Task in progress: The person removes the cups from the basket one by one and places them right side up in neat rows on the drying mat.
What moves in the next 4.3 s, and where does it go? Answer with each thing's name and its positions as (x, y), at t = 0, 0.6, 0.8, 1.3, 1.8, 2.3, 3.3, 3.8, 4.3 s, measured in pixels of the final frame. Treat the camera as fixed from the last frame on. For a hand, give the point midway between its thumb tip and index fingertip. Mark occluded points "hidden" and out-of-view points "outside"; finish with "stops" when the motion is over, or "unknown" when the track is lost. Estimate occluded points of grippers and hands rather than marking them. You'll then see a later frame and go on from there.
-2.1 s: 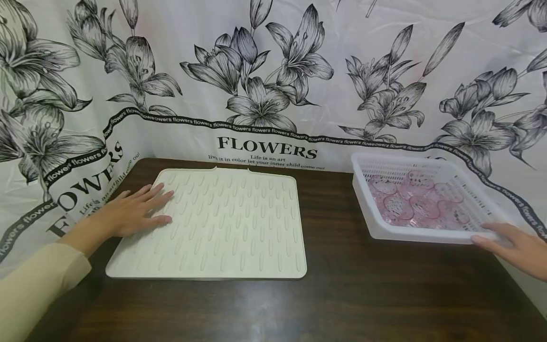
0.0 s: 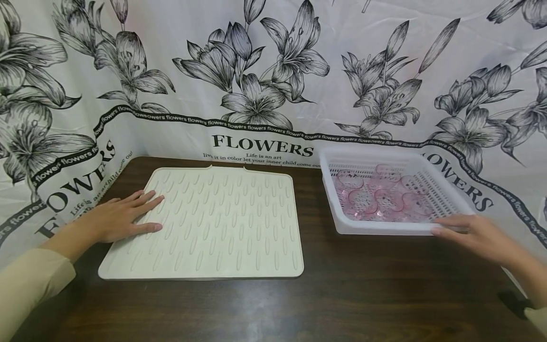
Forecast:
white plastic basket: (393, 192) (374, 192) (371, 192) stops
clear pink cup: (415, 207) (415, 207) (415, 207) (415, 207) (415, 207) (415, 207) (387, 206) (388, 201) (391, 193)
right hand: (432, 229) (412, 226) (407, 228) (403, 223) (394, 200) (386, 200) (383, 201) (391, 193) (395, 184)

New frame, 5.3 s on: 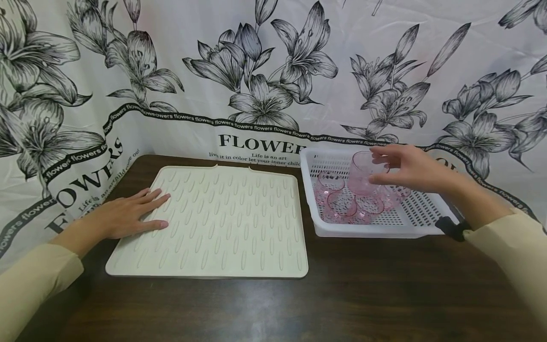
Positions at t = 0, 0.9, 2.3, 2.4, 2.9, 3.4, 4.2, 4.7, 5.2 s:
clear pink cup: (367, 174) (300, 183) (273, 231) stops
right hand: (365, 164) (294, 175) (264, 225) (264, 226) (277, 198) (329, 172) (373, 163) (385, 166) (391, 174)

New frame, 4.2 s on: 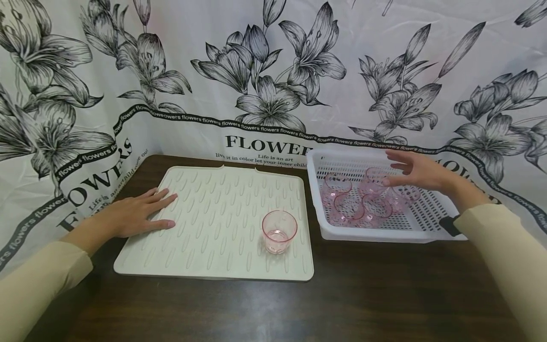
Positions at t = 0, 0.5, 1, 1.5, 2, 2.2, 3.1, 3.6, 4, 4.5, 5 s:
clear pink cup: (403, 197) (403, 197) (403, 197) (403, 197) (398, 196) (398, 196) (399, 194) (402, 180) (400, 171) (378, 164) (343, 159)
right hand: (381, 166) (394, 168) (399, 176) (402, 182) (398, 187) (399, 189) (399, 188) (401, 173) (399, 162) (376, 155) (340, 152)

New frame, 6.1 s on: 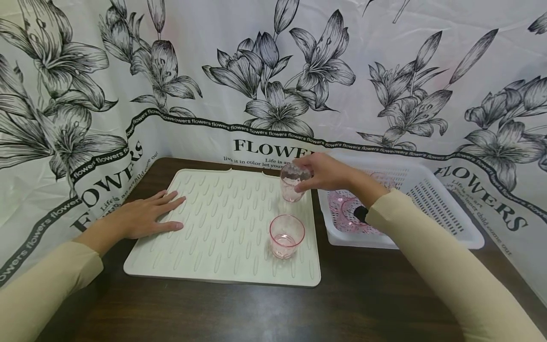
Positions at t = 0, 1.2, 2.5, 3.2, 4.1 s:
clear pink cup: (294, 182) (283, 192) stops
right hand: (288, 176) (277, 187) (356, 174) (374, 196) (378, 209)

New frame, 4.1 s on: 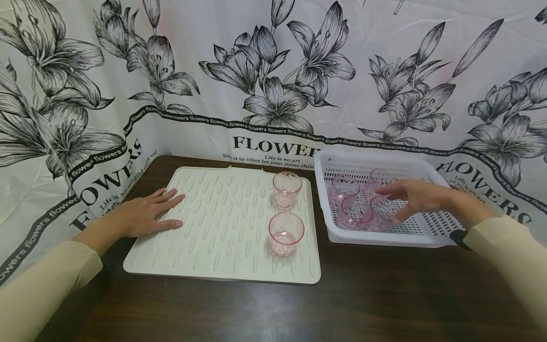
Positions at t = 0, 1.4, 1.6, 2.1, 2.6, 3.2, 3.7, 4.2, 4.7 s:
clear pink cup: (385, 212) (382, 204) (381, 193) (373, 171) (347, 163) (312, 168) (282, 180) (254, 204) (242, 226)
right hand: (379, 206) (378, 201) (378, 188) (372, 163) (346, 155) (310, 161) (276, 173) (246, 199) (234, 221)

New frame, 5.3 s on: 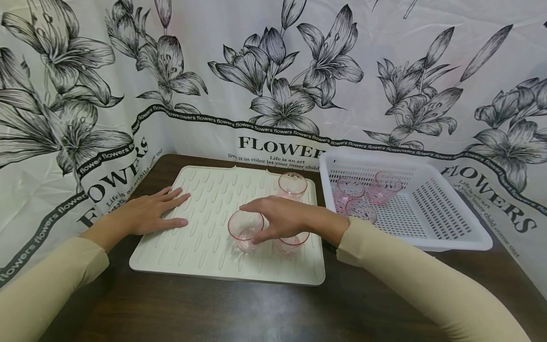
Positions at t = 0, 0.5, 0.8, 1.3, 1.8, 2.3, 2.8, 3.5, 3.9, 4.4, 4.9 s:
clear pink cup: (386, 187) (386, 187) (386, 187) (386, 187) (386, 187) (386, 187) (386, 187) (390, 186) (389, 185) (386, 180) (381, 166)
right hand: (239, 226) (262, 194) (287, 180) (332, 153) (357, 148) (374, 152) (375, 170) (380, 178) (382, 182) (379, 173) (373, 159)

